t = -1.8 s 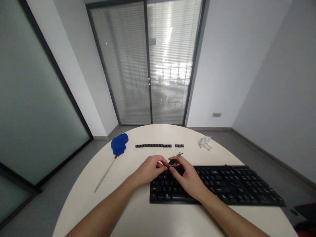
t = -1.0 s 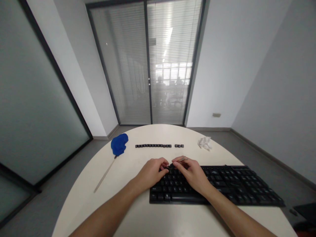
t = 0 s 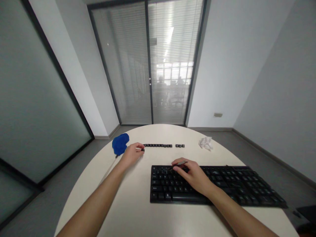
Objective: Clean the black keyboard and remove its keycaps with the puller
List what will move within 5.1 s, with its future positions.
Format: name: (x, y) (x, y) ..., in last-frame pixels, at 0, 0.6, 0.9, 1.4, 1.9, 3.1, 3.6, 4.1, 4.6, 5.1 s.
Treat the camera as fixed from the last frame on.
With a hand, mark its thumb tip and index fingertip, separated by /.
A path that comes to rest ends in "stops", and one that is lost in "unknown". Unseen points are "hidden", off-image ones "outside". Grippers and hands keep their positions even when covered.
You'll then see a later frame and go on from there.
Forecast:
wire keycap puller with black handle: (181, 165) (179, 164) (173, 163) (170, 154) (169, 154) (165, 158) (162, 162) (166, 154) stops
black keycap: (143, 150) (135, 152) (135, 152) (133, 150) (136, 149) stops
left hand: (143, 153)/(144, 148) (135, 153)/(136, 149) (135, 152)/(136, 148) (136, 150)/(136, 146) (136, 149)/(135, 146) (136, 150)/(135, 146) (137, 147)/(136, 145) (158, 168)/(157, 165) (159, 165)/(159, 162) (160, 165)/(162, 163)
right hand: (174, 167)/(172, 166) (174, 166)/(172, 169) (169, 166)/(167, 166) (166, 155)/(165, 153) (166, 154)/(164, 154) (162, 160)/(159, 161) (159, 165)/(158, 166) (162, 156)/(162, 159) (163, 154)/(162, 156) (164, 153)/(162, 153)

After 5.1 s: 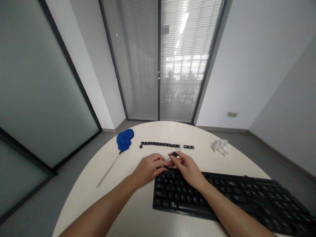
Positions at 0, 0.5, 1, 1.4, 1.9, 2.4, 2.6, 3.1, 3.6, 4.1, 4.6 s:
black keycap: (166, 167) (169, 168) (167, 168) (167, 167) (168, 166) (156, 149) (145, 140) (144, 147) stops
left hand: (166, 169)/(168, 166) (169, 171)/(170, 168) (167, 169)/(170, 165) (167, 170)/(170, 166) (168, 170)/(170, 165) (155, 150)/(156, 147) (146, 143)/(146, 140) (145, 149)/(146, 147) (144, 149)/(146, 147) (143, 148)/(145, 145) (140, 148)/(143, 144)

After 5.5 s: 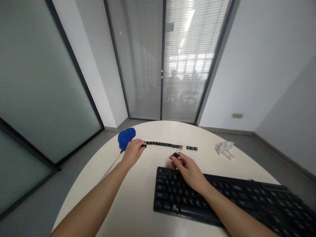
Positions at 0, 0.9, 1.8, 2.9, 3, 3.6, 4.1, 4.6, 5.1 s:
wire keycap puller with black handle: (176, 155) (175, 168) (178, 163) (179, 158) (180, 158) (178, 161) (180, 157) stops
black keycap: hidden hidden (171, 174) (172, 171) (172, 172) (172, 171) (163, 155) (155, 147) (150, 147)
left hand: (144, 147)/(147, 145) (162, 171)/(165, 167) (170, 178)/(168, 176) (171, 175)/(173, 171) (171, 175)/(173, 172) (172, 178)/(174, 175) (162, 157)/(163, 154) (155, 150)/(157, 148) (150, 148)/(151, 146)
right hand: (172, 157)/(171, 161) (171, 172)/(171, 175) (174, 167)/(173, 170) (176, 161)/(171, 160) (175, 161)/(171, 160) (174, 163)/(169, 163) (176, 159)/(172, 160) (175, 159)/(173, 163) (175, 160)/(174, 164)

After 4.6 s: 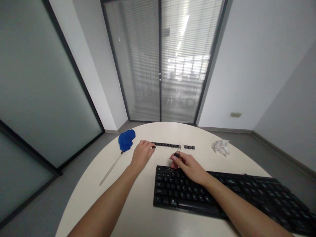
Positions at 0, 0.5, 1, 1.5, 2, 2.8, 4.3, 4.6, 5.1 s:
wire keycap puller with black handle: (177, 155) (176, 156) (177, 155) (177, 156) (177, 160) (178, 162) (179, 154) stops
black keycap: hidden hidden hidden hidden hidden (173, 173) (169, 163) (171, 162) (171, 165)
left hand: (154, 150)/(155, 147) (149, 148)/(150, 146) (148, 148)/(149, 145) (147, 148)/(149, 146) (160, 155)/(162, 155) (170, 176)/(173, 172) (168, 165)/(171, 160) (169, 164)/(174, 161) (170, 166)/(173, 165)
right hand: (172, 157)/(171, 161) (172, 157)/(171, 162) (173, 157)/(171, 162) (173, 157)/(172, 162) (172, 162)/(172, 168) (173, 164)/(174, 169) (175, 154)/(172, 159) (176, 153)/(173, 156) (174, 155)/(172, 159)

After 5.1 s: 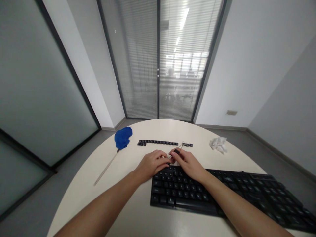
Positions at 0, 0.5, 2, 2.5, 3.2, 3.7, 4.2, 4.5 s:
wire keycap puller with black handle: (177, 152) (177, 152) (176, 152) (176, 153) (178, 155) (180, 164) (180, 161) (184, 158)
black keycap: (169, 163) (169, 163) (147, 144) stops
left hand: (168, 164)/(171, 162) (169, 167)/(173, 164) (148, 146)/(149, 145) (148, 146)/(149, 144) (167, 170)/(170, 163) (166, 171)/(169, 167) (172, 175)/(172, 169) (173, 175)/(174, 170)
right hand: (172, 153)/(169, 157) (172, 153)/(171, 158) (171, 154)/(170, 158) (171, 154)/(169, 159) (172, 155)/(175, 163) (175, 168)/(176, 171) (177, 165)/(178, 169) (179, 161)/(177, 165)

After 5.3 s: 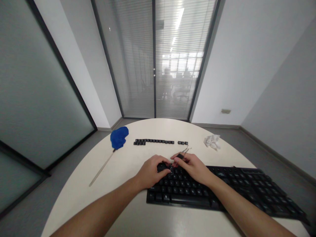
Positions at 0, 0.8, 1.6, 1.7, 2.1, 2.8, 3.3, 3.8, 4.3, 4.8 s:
black keycap: (171, 167) (172, 168) (150, 141) (151, 144) (151, 141) (148, 143) (149, 143) (149, 144) stops
left hand: (169, 171)/(170, 165) (172, 173)/(175, 171) (151, 143)/(152, 140) (151, 145)/(153, 143) (152, 143)/(153, 141) (148, 144)/(149, 142) (149, 144)/(151, 142) (149, 146)/(152, 142) (150, 147)/(152, 146) (152, 147)/(154, 145)

